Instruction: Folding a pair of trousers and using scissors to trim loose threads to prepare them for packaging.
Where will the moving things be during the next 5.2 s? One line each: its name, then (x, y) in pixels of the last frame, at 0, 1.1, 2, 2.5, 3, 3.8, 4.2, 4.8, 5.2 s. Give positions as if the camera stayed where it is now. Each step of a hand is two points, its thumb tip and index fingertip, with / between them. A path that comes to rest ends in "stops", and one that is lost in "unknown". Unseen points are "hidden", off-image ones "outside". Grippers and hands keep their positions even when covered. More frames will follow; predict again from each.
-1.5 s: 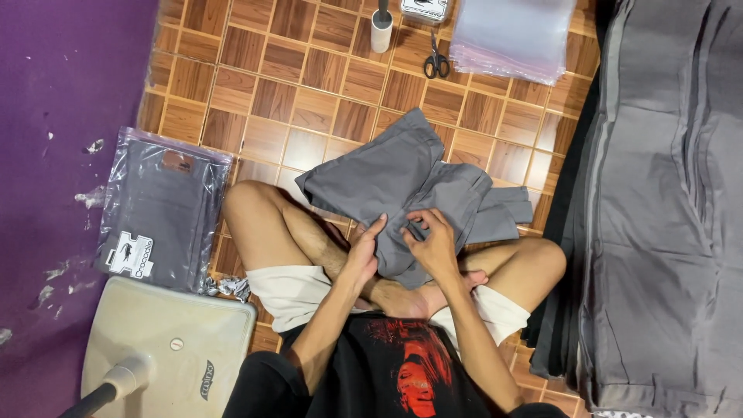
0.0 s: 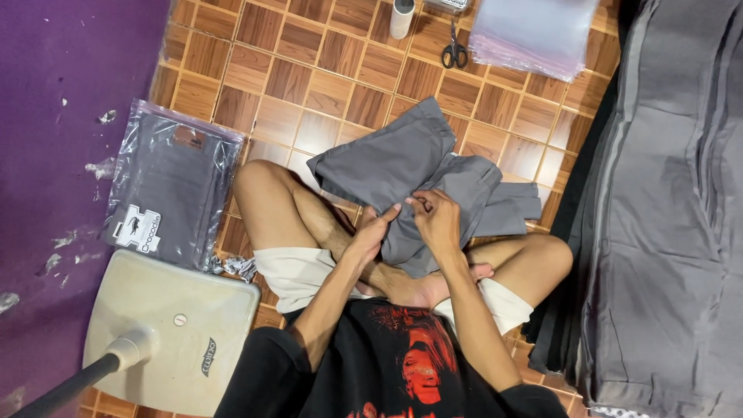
grey trousers: (418, 183) (419, 161) (426, 167) (423, 180) (422, 179) (421, 180) (423, 178) (423, 178) (421, 170)
black-handled scissors: (454, 50) (454, 50) (518, 152) (452, 216) (433, 222) (432, 221) (427, 218) (427, 221) (454, 127)
left hand: (406, 205)/(396, 209) (409, 187)/(416, 183) (405, 181)/(415, 172) (405, 184)/(408, 174) (398, 187)/(404, 183) (404, 191)/(402, 192) (408, 191)/(406, 193) (413, 196)/(412, 194) (291, 195)/(296, 203)
right hand: (411, 201)/(413, 198) (437, 141)/(435, 131) (516, 159)/(526, 151) (447, 227)/(461, 202) (427, 238)/(439, 216) (427, 238)/(442, 220) (423, 234)/(438, 215) (425, 234)/(435, 220) (459, 138)/(454, 131)

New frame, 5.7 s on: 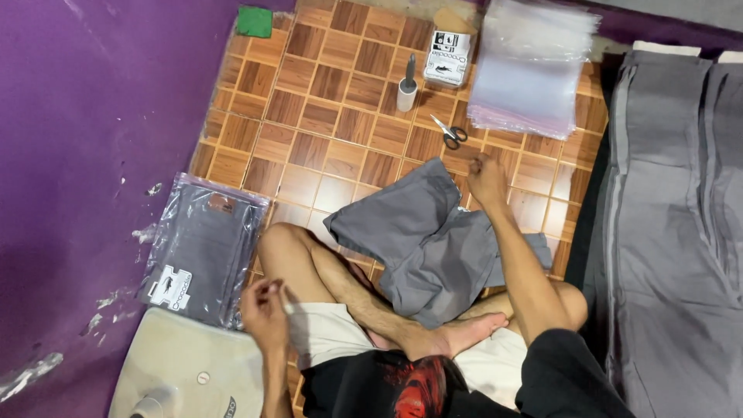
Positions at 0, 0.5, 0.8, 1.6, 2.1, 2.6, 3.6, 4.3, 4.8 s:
grey trousers: (430, 236) (442, 248) (450, 257) (419, 252) (435, 276) (445, 273) (447, 277) (453, 267) (444, 269)
left hand: (277, 287)/(272, 279) (424, 262)/(417, 267) (431, 285)/(414, 250) (417, 301)/(396, 275) (413, 302)/(413, 262) (392, 305)/(394, 261) (413, 360)/(409, 283) (454, 329)/(449, 293) (445, 344)/(443, 285)
right hand: (479, 167)/(473, 159) (463, 344)/(465, 334) (493, 294)/(489, 283) (450, 328)/(455, 301) (529, 310)/(522, 273) (536, 301)/(546, 255) (530, 329)/(522, 256) (525, 297)/(517, 280) (583, 288)/(549, 270)

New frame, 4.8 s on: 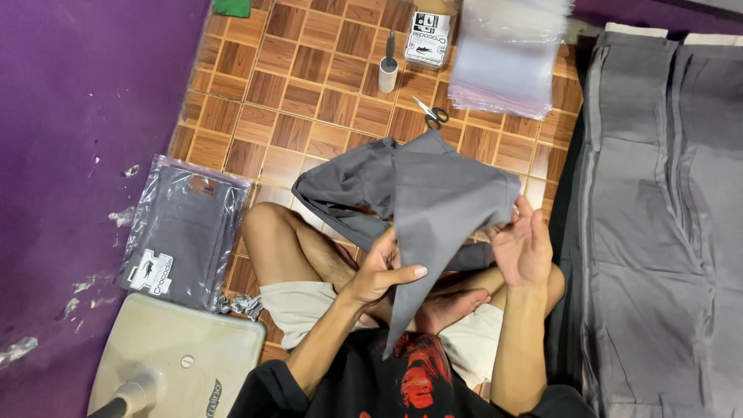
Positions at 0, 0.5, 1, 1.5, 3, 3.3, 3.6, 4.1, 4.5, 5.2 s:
grey trousers: (418, 203) (417, 208) (417, 205) (416, 186) (488, 210) (468, 214) (473, 211) (473, 210) (474, 217) (465, 216)
left hand: (421, 272)/(418, 221) (417, 241)/(402, 190) (413, 227)/(392, 171) (458, 303)/(473, 273) (415, 255)/(411, 226) (399, 261)/(391, 246) (381, 249)/(384, 248) (378, 231)/(379, 211) (411, 230)/(404, 232) (392, 224)/(396, 200)
right hand: (541, 215)/(512, 202) (456, 239)/(445, 247) (483, 227)/(470, 239) (495, 251)/(513, 231) (511, 236)/(509, 216) (456, 241)/(469, 255) (486, 229)/(480, 235) (548, 228)/(483, 222) (472, 251)/(469, 244) (491, 246)/(470, 237)

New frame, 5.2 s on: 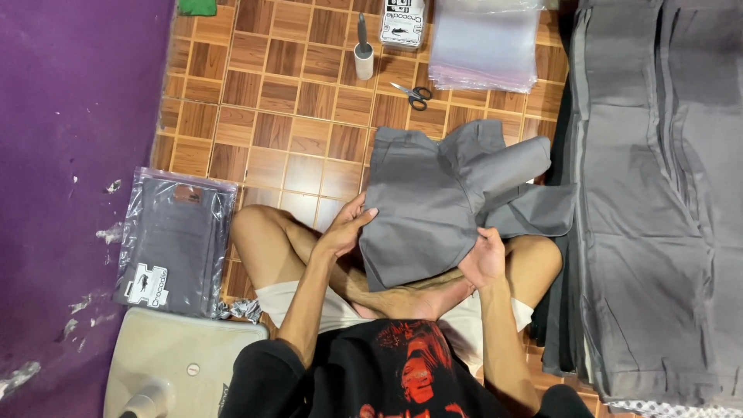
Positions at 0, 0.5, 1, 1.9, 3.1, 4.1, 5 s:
grey trousers: (450, 195) (448, 193) (442, 185) (449, 181) (456, 179) (457, 187) (440, 188)
left hand: (376, 211)/(378, 186) (387, 234)/(377, 205) (360, 226)/(366, 221) (394, 227)/(388, 195) (406, 254)/(385, 212) (411, 279)/(415, 254) (380, 214)/(364, 172)
right hand: (479, 224)/(457, 216) (460, 219)/(450, 210) (481, 172)/(461, 164) (447, 267)/(437, 247) (444, 226)/(455, 183) (497, 200)/(497, 174) (449, 243)/(442, 238)

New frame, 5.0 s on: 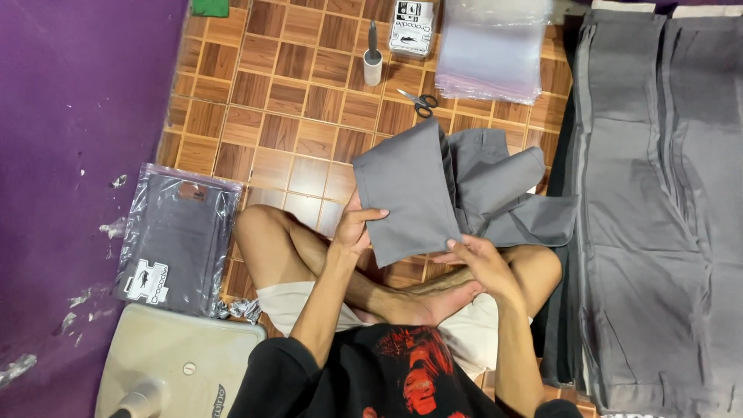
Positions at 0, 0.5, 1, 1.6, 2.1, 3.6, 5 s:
grey trousers: (447, 192) (450, 170) (471, 204) (481, 207) (463, 228) (454, 229) (444, 230)
left hand: (387, 215)/(373, 173) (321, 202)/(296, 173) (462, 323)/(488, 310) (418, 273)/(432, 262) (378, 220)/(374, 207) (390, 193)/(388, 199) (408, 252)/(410, 227)
right hand: (454, 246)/(448, 241) (605, 417)/(538, 327) (485, 235)/(498, 214) (422, 230)/(416, 207) (426, 290)/(400, 285) (423, 254)/(423, 263) (436, 218)/(430, 231)

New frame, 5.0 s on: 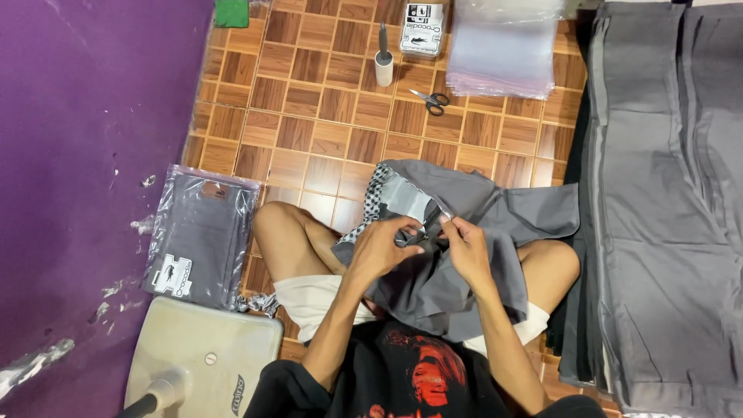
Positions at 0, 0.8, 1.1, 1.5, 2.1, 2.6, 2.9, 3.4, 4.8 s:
left hand: (415, 253)/(418, 229) (407, 214)/(397, 220) (410, 210)/(397, 219) (423, 220)/(407, 230) (390, 214)/(388, 211) (424, 244)/(424, 240) (428, 244)/(424, 240) (420, 235)/(420, 235) (325, 210)/(334, 192)
right hand: (445, 221)/(439, 233) (434, 238)/(432, 234) (421, 247)/(423, 248) (421, 240)/(424, 241) (435, 246)/(432, 240) (446, 248)/(444, 242) (444, 247)/(441, 243) (437, 243)/(431, 241) (382, 281)/(372, 261)

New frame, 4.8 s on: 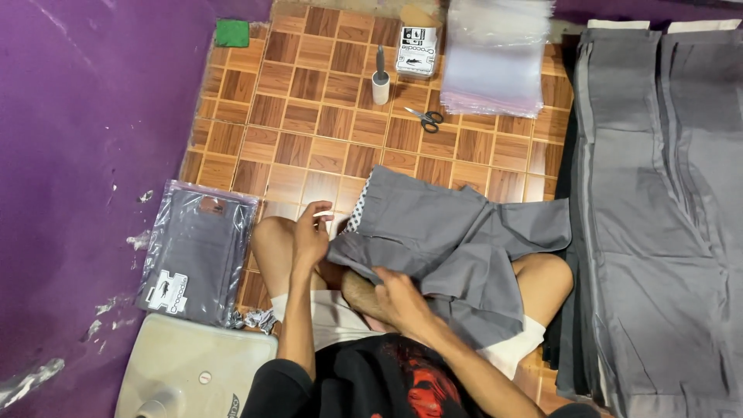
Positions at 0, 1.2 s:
grey trousers: (447, 244) (424, 237)
left hand: (324, 221)/(333, 204) (319, 214)/(310, 204)
right hand: (381, 291)/(371, 272) (488, 202)/(481, 195)

